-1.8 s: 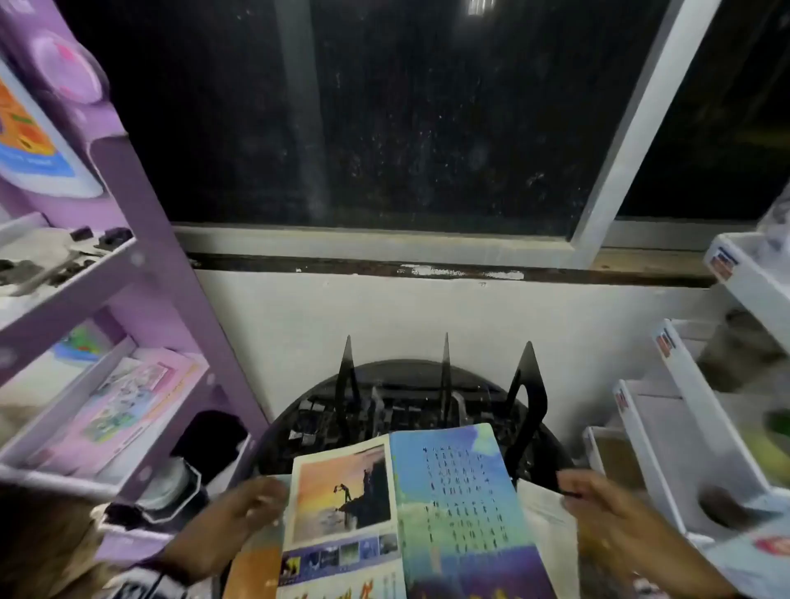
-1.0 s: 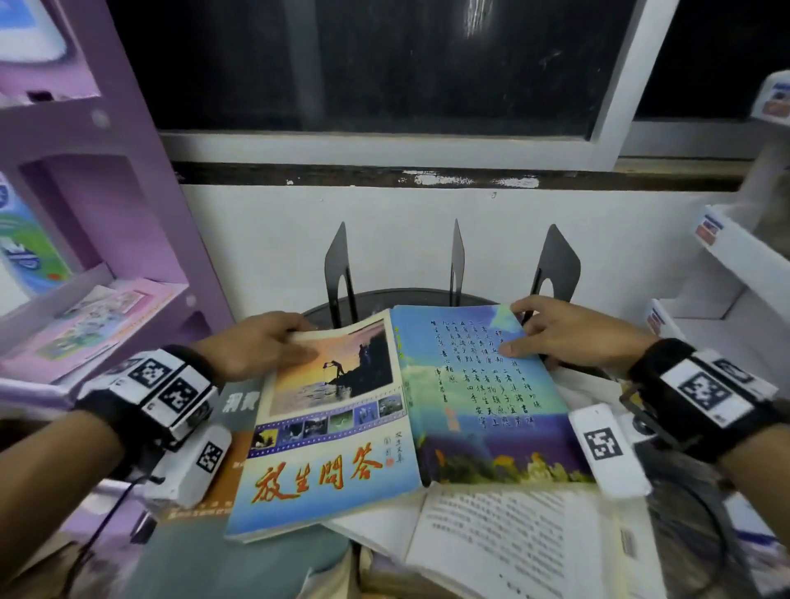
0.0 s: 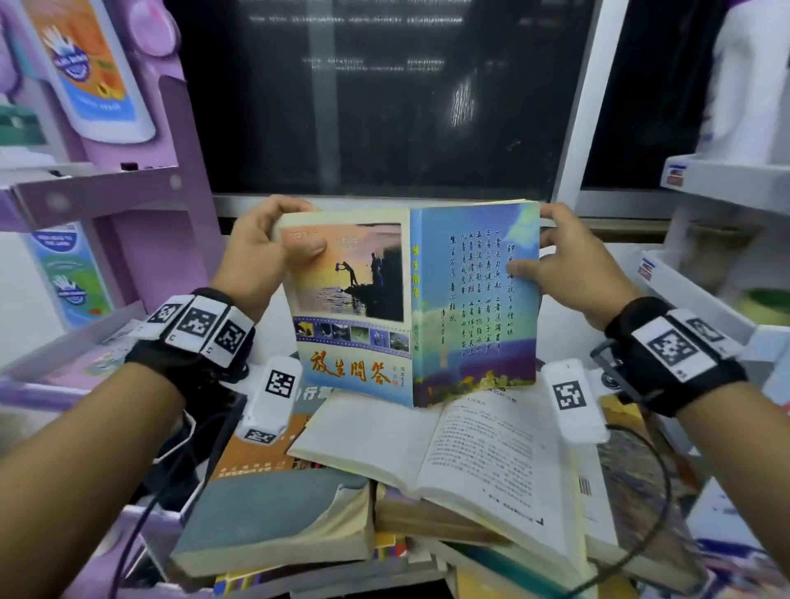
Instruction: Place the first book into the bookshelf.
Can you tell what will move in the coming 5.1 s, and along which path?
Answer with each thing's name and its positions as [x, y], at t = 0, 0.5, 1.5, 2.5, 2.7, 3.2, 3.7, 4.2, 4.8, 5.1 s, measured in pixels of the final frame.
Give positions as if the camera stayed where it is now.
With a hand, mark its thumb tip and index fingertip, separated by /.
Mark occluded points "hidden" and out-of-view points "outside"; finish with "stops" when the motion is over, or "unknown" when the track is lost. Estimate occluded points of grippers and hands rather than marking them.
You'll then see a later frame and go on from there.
thin blue book with sunset cover: [415, 306] [414, 298] [375, 304] [406, 252] [391, 249] [367, 291] [354, 295] [344, 299] stops
left hand: [323, 244]/[314, 217] [388, 229]/[367, 178] [349, 243]/[337, 205] [343, 260]/[343, 252] [347, 267]/[349, 262] [347, 274]/[355, 266] [345, 278]/[356, 267] [343, 298]/[348, 279] stops
right hand: [506, 265]/[519, 219] [440, 236]/[455, 205] [408, 198]/[384, 217] [432, 206]/[424, 176] [412, 210]/[414, 180] [377, 259]/[378, 240] [354, 265]/[362, 261] [336, 275]/[352, 267] [336, 273]/[353, 258] [337, 274]/[355, 256]

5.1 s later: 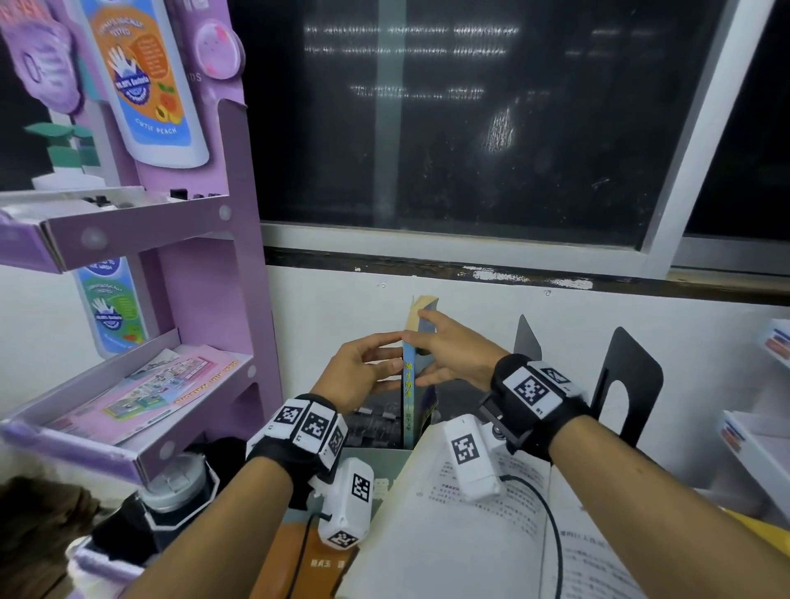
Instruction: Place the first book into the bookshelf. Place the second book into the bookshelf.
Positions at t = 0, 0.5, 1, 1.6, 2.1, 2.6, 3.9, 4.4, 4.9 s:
thin blue book with sunset cover: [412, 374] [434, 385] stops
cream paperback book: [525, 531] [525, 531] [525, 531] [516, 533] [525, 438] [509, 406] [476, 410] [464, 402] [471, 402]
left hand: [401, 363]/[411, 338] [405, 394]/[405, 391] [475, 444]/[450, 453] [459, 457]/[439, 380] [466, 357]/[466, 291] [421, 366]/[415, 310] [534, 360]/[513, 317] [431, 351]/[438, 318] [442, 319]/[461, 306]
right hand: [401, 334]/[419, 309] [455, 365]/[457, 350] [610, 486]/[614, 479] [634, 522]/[644, 496] [651, 414]/[656, 374] [640, 366]/[668, 357] [520, 308]/[527, 305] [532, 347]/[534, 302] [543, 358]/[519, 314]

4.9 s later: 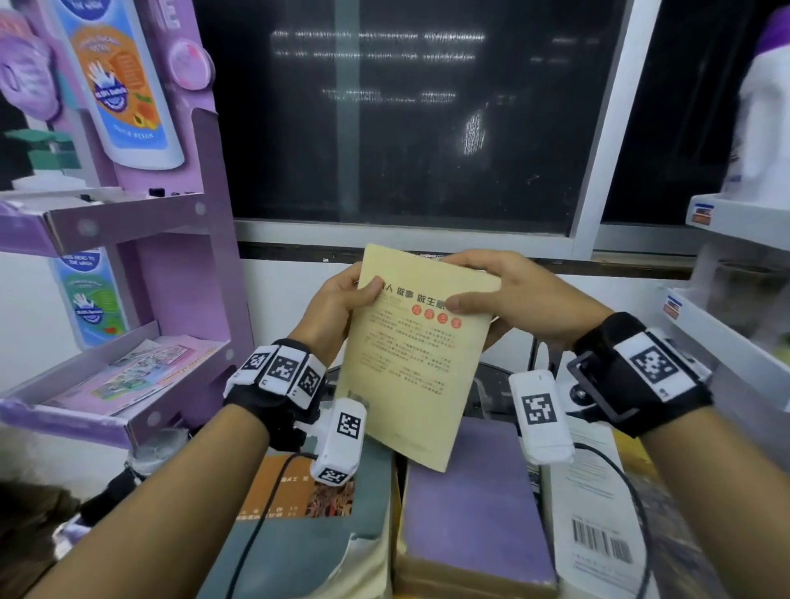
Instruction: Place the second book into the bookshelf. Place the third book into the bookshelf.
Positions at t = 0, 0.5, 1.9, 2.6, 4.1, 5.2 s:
cream paperback book: [412, 354] [438, 321] [367, 327] [360, 323] [360, 345] [360, 345]
thick gray-green book with orange band: [309, 509] [309, 509] [309, 509] [309, 509] [271, 509] [262, 506]
left hand: [380, 282]/[396, 273] [384, 290]/[379, 279] [376, 306]/[379, 290] [373, 307]/[377, 289] [304, 401]/[290, 397] [285, 436]/[275, 392]
right hand: [448, 302]/[432, 273] [461, 277]/[457, 260] [375, 336]/[379, 289] [368, 342]/[376, 291] [353, 409]/[389, 398] [376, 428]/[381, 380]

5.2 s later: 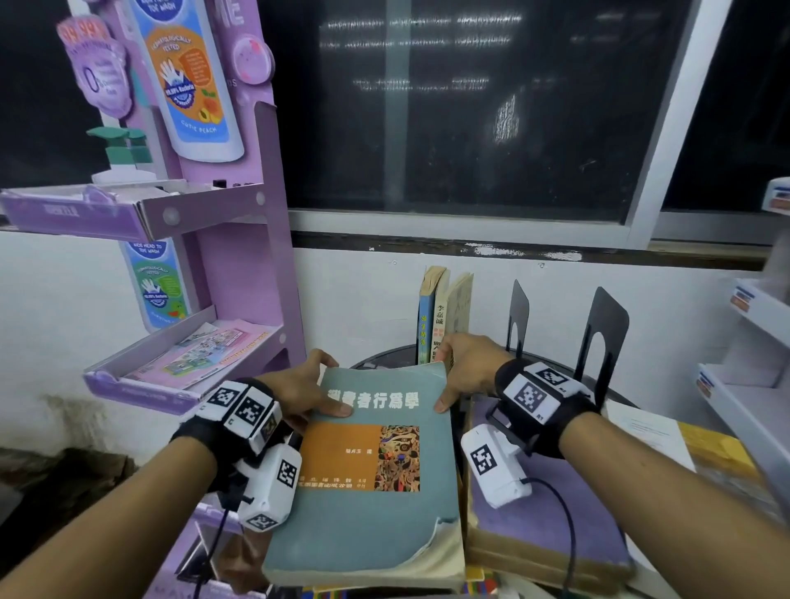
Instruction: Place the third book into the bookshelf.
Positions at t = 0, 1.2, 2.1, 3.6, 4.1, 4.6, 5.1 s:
thick gray-green book with orange band: [368, 467] [361, 409] [359, 396] [526, 342] [516, 324] [484, 312] [473, 320]
left hand: [349, 414]/[336, 372] [328, 343]/[308, 310] [310, 309]/[334, 310] [446, 294]/[426, 274] [462, 288]/[433, 272] [434, 288]/[419, 272] [434, 289]/[421, 274]
right hand: [436, 409]/[438, 364] [399, 328]/[428, 284] [302, 329]/[356, 287] [548, 223]/[556, 217] [529, 229]/[547, 212] [495, 229]/[510, 213] [470, 259]/[486, 244]

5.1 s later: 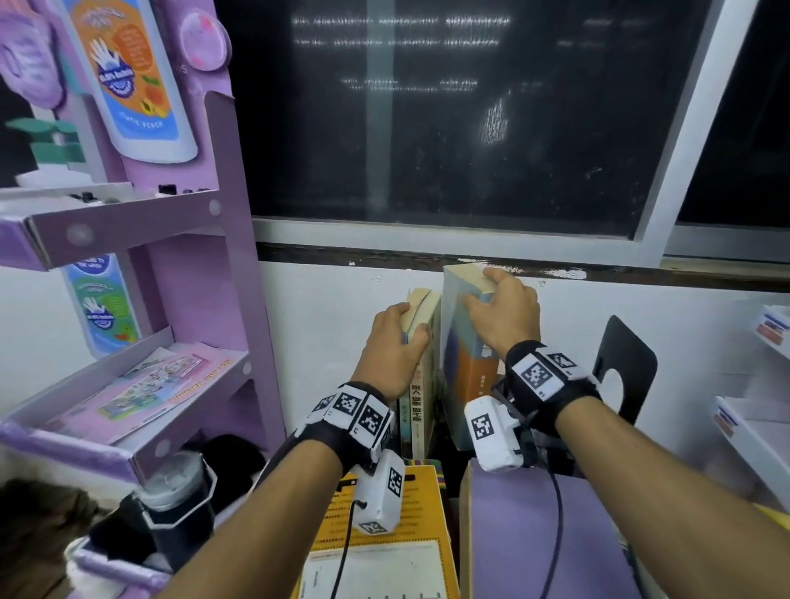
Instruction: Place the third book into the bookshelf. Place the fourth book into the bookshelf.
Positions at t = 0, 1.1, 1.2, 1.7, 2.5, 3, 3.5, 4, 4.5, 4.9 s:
thick gray-green book with orange band: [469, 361] [449, 383] [449, 383] [445, 386] [439, 385] [444, 387] [489, 420] stops
thick purple book: [543, 537] [543, 537] [543, 537] [543, 537] [543, 537] [543, 537] [543, 537] [543, 537] [524, 549] [524, 547]
left hand: [421, 322]/[406, 301] [425, 319]/[412, 301] [424, 319]/[411, 301] [421, 317]/[408, 301] [421, 317]/[406, 298] [420, 320]/[404, 298] [420, 344]/[401, 330] [464, 428]/[449, 430] [532, 499]/[485, 475] [539, 521]/[486, 471]
right hand: [465, 286]/[484, 266] [434, 318]/[450, 318] [434, 320]/[444, 318] [422, 327]/[441, 314] [413, 356]/[437, 321] [417, 356]/[440, 308] [460, 384]/[466, 345] [540, 490]/[543, 442] [558, 543]/[562, 490] [562, 551]/[573, 507]

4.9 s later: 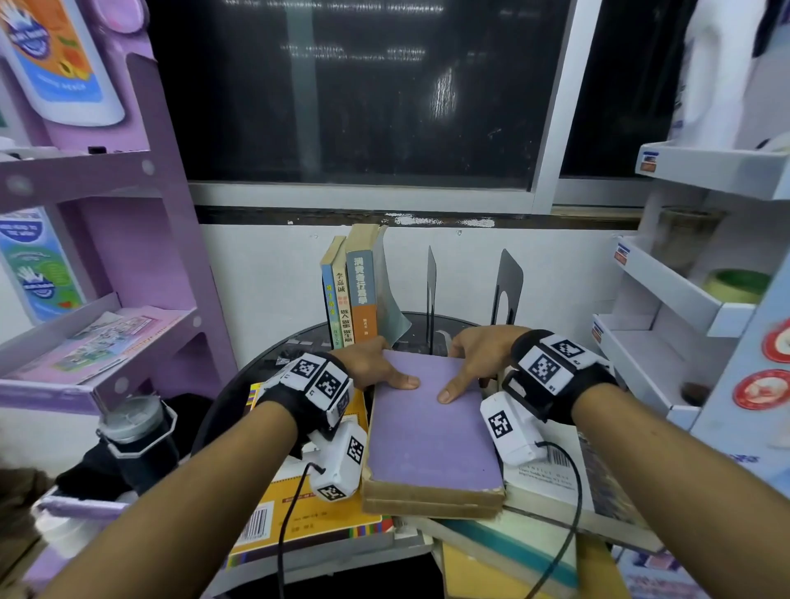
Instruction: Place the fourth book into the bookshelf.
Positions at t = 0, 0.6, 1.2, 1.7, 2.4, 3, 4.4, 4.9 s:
thick purple book: [433, 426] [420, 394] [413, 368] [416, 372] [420, 382] [416, 353] [400, 315] [396, 325]
left hand: [427, 386]/[397, 366] [412, 348]/[387, 313] [401, 306]/[386, 281] [401, 295]/[383, 276] [403, 328]/[381, 292] [397, 270]/[394, 252] [374, 256]/[363, 245] [374, 255]/[363, 245]
right hand: [440, 401]/[457, 380] [431, 370]/[437, 322] [420, 334]/[431, 289] [427, 336]/[422, 297] [436, 350]/[424, 303] [433, 319]/[433, 277] [387, 285]/[409, 270] [375, 322]/[400, 282]

